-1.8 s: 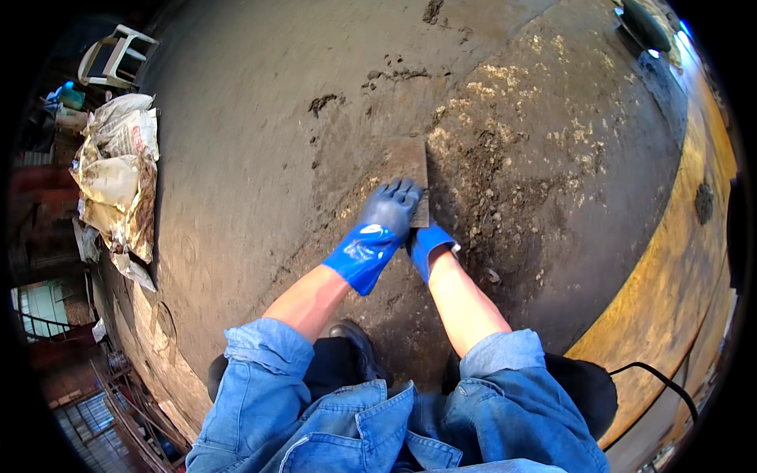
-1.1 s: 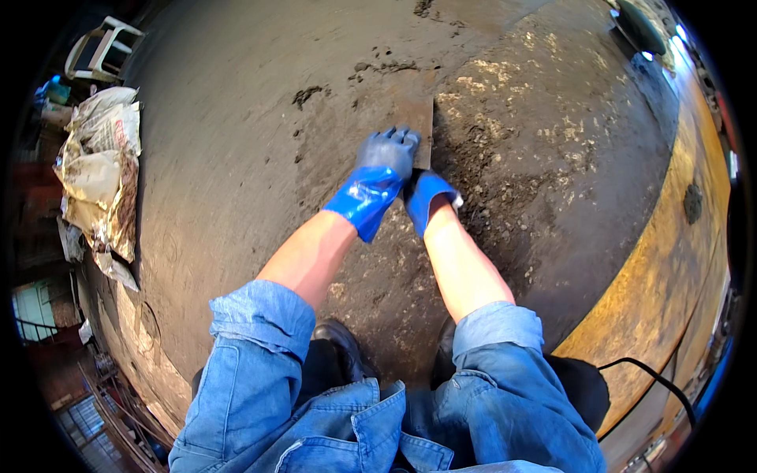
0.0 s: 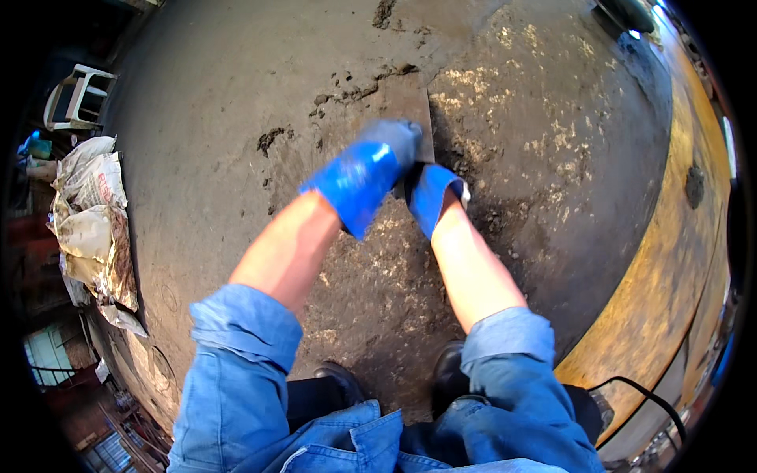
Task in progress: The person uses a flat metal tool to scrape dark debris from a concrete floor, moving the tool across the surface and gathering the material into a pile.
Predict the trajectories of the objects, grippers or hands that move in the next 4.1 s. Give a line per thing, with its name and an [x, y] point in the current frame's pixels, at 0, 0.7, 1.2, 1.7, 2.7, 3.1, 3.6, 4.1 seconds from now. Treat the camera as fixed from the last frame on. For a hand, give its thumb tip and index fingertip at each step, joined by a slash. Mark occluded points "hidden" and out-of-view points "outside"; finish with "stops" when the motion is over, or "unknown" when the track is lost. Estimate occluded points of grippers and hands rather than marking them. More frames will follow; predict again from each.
flat rusty metal scraper: [409, 118] [346, 238] [341, 242] [337, 194] [338, 138] [344, 230] [309, 281] [301, 278]
left hand: [397, 151]/[413, 136] [342, 268]/[347, 246] [345, 269]/[347, 246] [343, 219]/[347, 210] [337, 160]/[343, 149] [357, 258]/[355, 237] [331, 309]/[313, 284] [317, 298]/[312, 276]
right hand: [404, 179]/[396, 181] [354, 260]/[341, 261] [352, 252]/[342, 250] [364, 218]/[342, 219] [357, 189]/[366, 176] [368, 237]/[351, 250] [328, 286]/[324, 294] [312, 279]/[308, 293]

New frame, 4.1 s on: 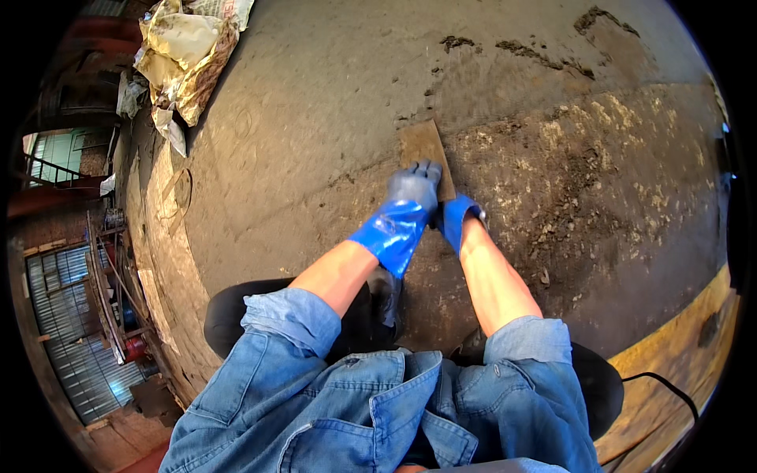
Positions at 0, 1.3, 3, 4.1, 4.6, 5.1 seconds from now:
flat rusty metal scraper: [426, 160] [415, 119] [393, 111] [435, 122] [448, 101] [458, 79]
left hand: [430, 185]/[434, 165] [420, 153]/[423, 123] [388, 123]/[398, 108] [426, 154]/[445, 125] [443, 120]/[460, 103] [458, 88]/[469, 78]
right hand: [440, 164]/[422, 177] [434, 133]/[423, 146] [395, 112]/[385, 117] [444, 125]/[421, 137] [456, 107]/[435, 116] [470, 81]/[452, 90]

